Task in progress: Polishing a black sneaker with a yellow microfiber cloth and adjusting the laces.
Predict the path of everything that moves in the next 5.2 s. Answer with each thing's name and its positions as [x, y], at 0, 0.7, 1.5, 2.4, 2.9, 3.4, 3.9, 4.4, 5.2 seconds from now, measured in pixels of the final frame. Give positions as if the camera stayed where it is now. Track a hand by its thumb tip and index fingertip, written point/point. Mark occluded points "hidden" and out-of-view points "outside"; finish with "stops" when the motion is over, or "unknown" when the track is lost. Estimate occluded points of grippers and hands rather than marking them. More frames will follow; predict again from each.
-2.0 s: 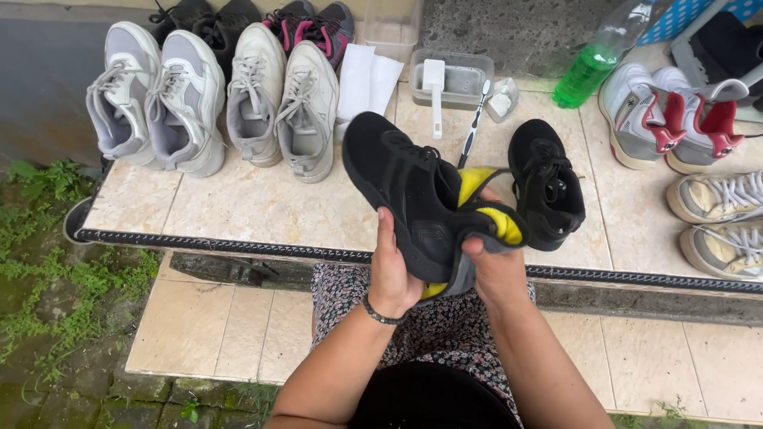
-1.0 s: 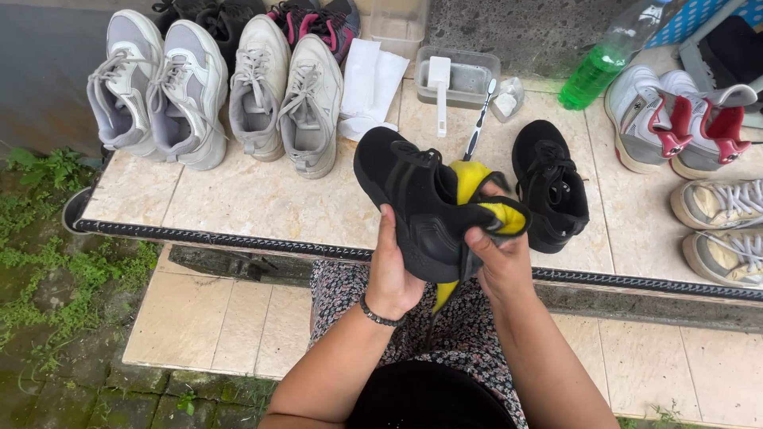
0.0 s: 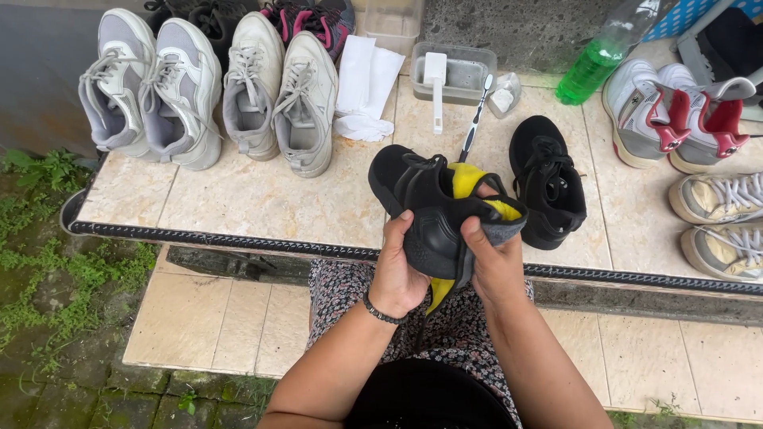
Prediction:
black sneaker: [423, 209] [409, 201] [401, 199] [388, 195] [390, 160] [406, 151] [404, 150] [387, 159] [403, 167]
yellow and gray microfiber cloth: [486, 217] [495, 242] [460, 223] [501, 236] [453, 247] [458, 240] [500, 234] [472, 255] [479, 271]
left hand: [407, 210]/[427, 209] [394, 213]/[382, 204] [392, 219]/[386, 210] [393, 223]/[362, 208] [432, 240]/[369, 191] [431, 243]/[370, 181] [410, 234]/[364, 173] [361, 215]/[357, 178] [352, 224]/[418, 188]
right hand: [466, 220]/[481, 186] [565, 225]/[476, 187] [468, 216]/[492, 165] [463, 224]/[471, 208] [466, 211]/[468, 213] [488, 200]/[479, 198] [595, 194]/[541, 180] [534, 221]/[489, 230] [549, 262]/[505, 216]

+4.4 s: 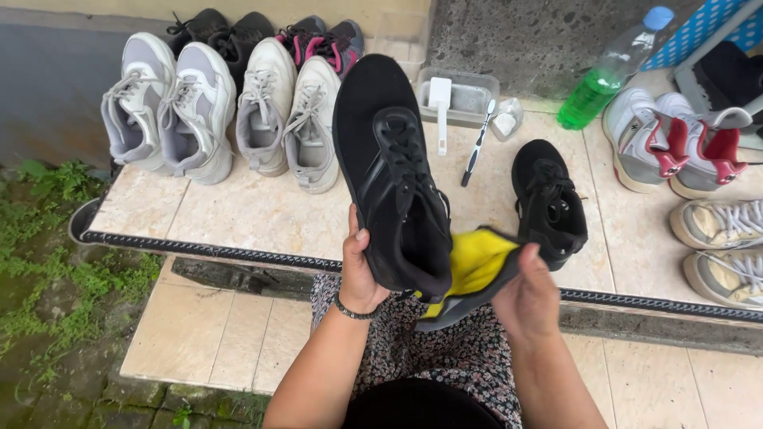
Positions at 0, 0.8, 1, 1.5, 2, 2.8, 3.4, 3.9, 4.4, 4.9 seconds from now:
black sneaker: [392, 176] [408, 184] [413, 188] [416, 179] [417, 180] [425, 175] [404, 172] [375, 164] [370, 168] [377, 173]
yellow and gray microfiber cloth: [475, 272] [481, 287] [488, 292] [469, 270] [458, 267] [456, 275] [466, 258] [449, 306] [436, 311] [432, 335]
left hand: [366, 230]/[363, 193] [358, 238]/[422, 205] [364, 238]/[424, 207] [394, 256]/[381, 198] [392, 243]/[389, 194] [407, 251]/[372, 185] [404, 222]/[370, 175] [415, 221]/[353, 186] [403, 231]/[343, 193] [413, 225]/[347, 187]
right hand: [535, 240]/[491, 247] [550, 280]/[507, 233] [562, 284]/[503, 240] [466, 245]/[481, 233] [446, 253]/[473, 206] [459, 265]/[480, 221] [489, 247]/[505, 224] [432, 235]/[417, 225] [433, 230]/[441, 237] [435, 255]/[432, 260]

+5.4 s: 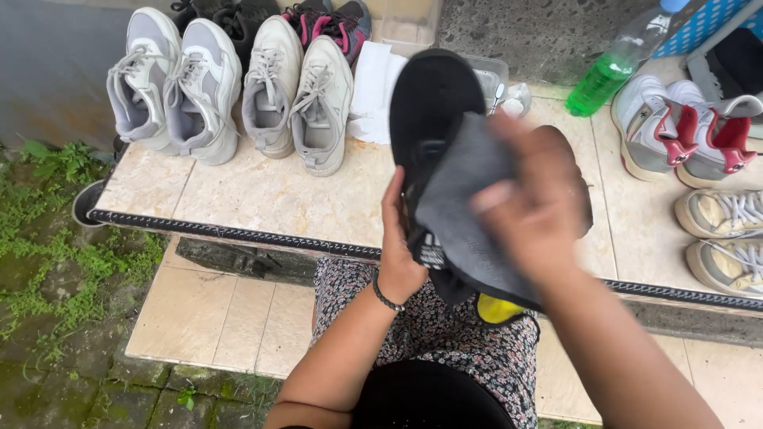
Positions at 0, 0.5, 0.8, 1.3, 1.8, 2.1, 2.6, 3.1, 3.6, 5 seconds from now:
black sneaker: [427, 137] [431, 173] [434, 155] [466, 212] [422, 181] [449, 178] [431, 189] [415, 182] [389, 168] [423, 193]
yellow and gray microfiber cloth: [477, 214] [486, 214] [477, 226] [544, 142] [482, 233] [515, 202] [556, 199] [490, 236] [465, 263] [506, 252]
left hand: [445, 233]/[399, 171] [403, 211]/[393, 163] [417, 226]/[391, 164] [434, 238]/[454, 216] [404, 217]/[422, 192] [411, 216]/[428, 192] [405, 211]/[422, 182] [392, 194]/[405, 165] [377, 194]/[381, 165] [394, 192]/[401, 187]
right hand: [480, 192]/[503, 126] [491, 214]/[492, 184] [443, 250]/[444, 197] [544, 121]/[535, 81] [469, 263]/[467, 241] [471, 223]/[513, 161] [494, 235]/[492, 206] [454, 266]/[469, 238] [460, 291]/[455, 265] [494, 257]/[515, 237]

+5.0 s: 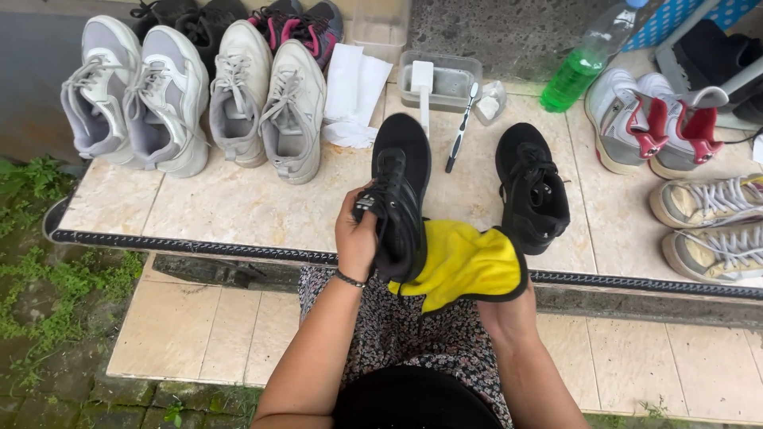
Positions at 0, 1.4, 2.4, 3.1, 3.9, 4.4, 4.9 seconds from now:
black sneaker: [398, 197] [403, 208] [409, 207] [407, 209] [400, 214] stops
yellow and gray microfiber cloth: [467, 265] [467, 230] stops
left hand: [369, 197]/[376, 191] [397, 207]/[389, 197] [427, 201]/[430, 178] [394, 192]/[403, 187] [409, 68]/[415, 101] [471, 42]/[488, 55] [454, 44]/[449, 36]
right hand: [473, 258]/[492, 236] [446, 224]/[449, 210] [447, 192]/[447, 181] [441, 231]/[446, 205] [511, 121]/[510, 105] [515, 19]/[519, 14] [457, 77]/[487, 52]

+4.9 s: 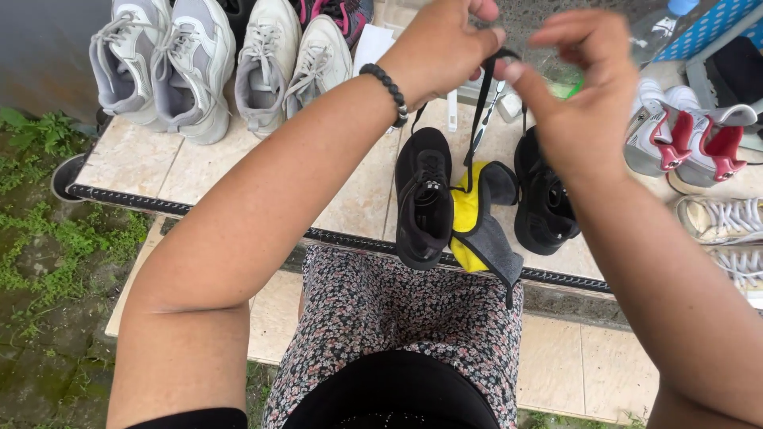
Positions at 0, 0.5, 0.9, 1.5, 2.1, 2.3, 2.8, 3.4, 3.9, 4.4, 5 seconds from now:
black sneaker: [423, 197] [424, 199] [442, 191] [432, 191] stops
off-white sneaker: [318, 62] [318, 62] [318, 62] [318, 62] [367, 88] [369, 89] [342, 73] [319, 78] stops
left hand: [501, 32]/[495, 23] [460, 95]/[493, 63] [502, 67]/[480, 106] [307, 121]/[305, 132] [404, 181]/[407, 170] [402, 171]/[407, 165] [379, 146]/[344, 111] [320, 130]/[299, 132] [419, 180]/[417, 180] [395, 175]/[388, 178] [437, 165]/[443, 154]
right hand: [503, 65]/[538, 42] [495, 110]/[487, 98] [507, 95]/[505, 102] [596, 151]/[599, 144] [451, 183]/[438, 168] [452, 184]/[443, 173] [454, 188]/[446, 176] [454, 190]/[448, 177] [454, 192]/[450, 175] [481, 191]/[477, 183] [470, 140]/[468, 131]

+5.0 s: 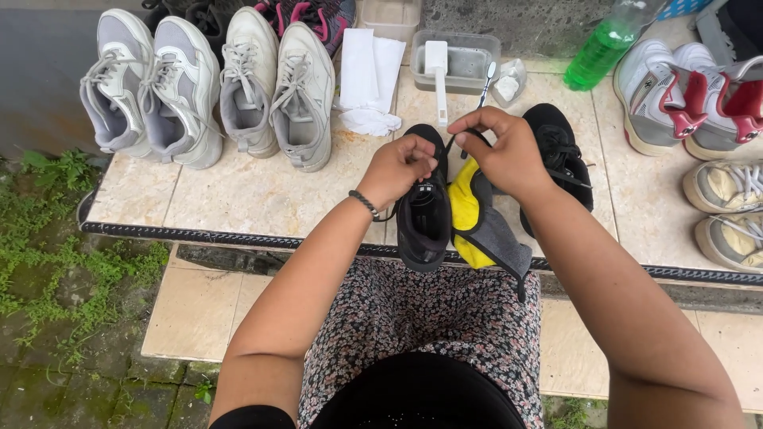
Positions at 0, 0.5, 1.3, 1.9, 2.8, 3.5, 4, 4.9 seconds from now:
left hand: [428, 164]/[434, 152] [434, 155]/[430, 150] [425, 166]/[424, 164] [398, 177]/[391, 179] [396, 179]/[398, 174] [385, 183]/[388, 180] [379, 197]/[380, 186] [455, 189]/[451, 163]
right hand: [456, 137]/[453, 128] [435, 166]/[438, 149] [444, 170]/[435, 168] [457, 189]/[454, 181] [447, 188]/[446, 175] [479, 181]/[483, 178] [509, 189]/[514, 163] [501, 180]/[501, 181]

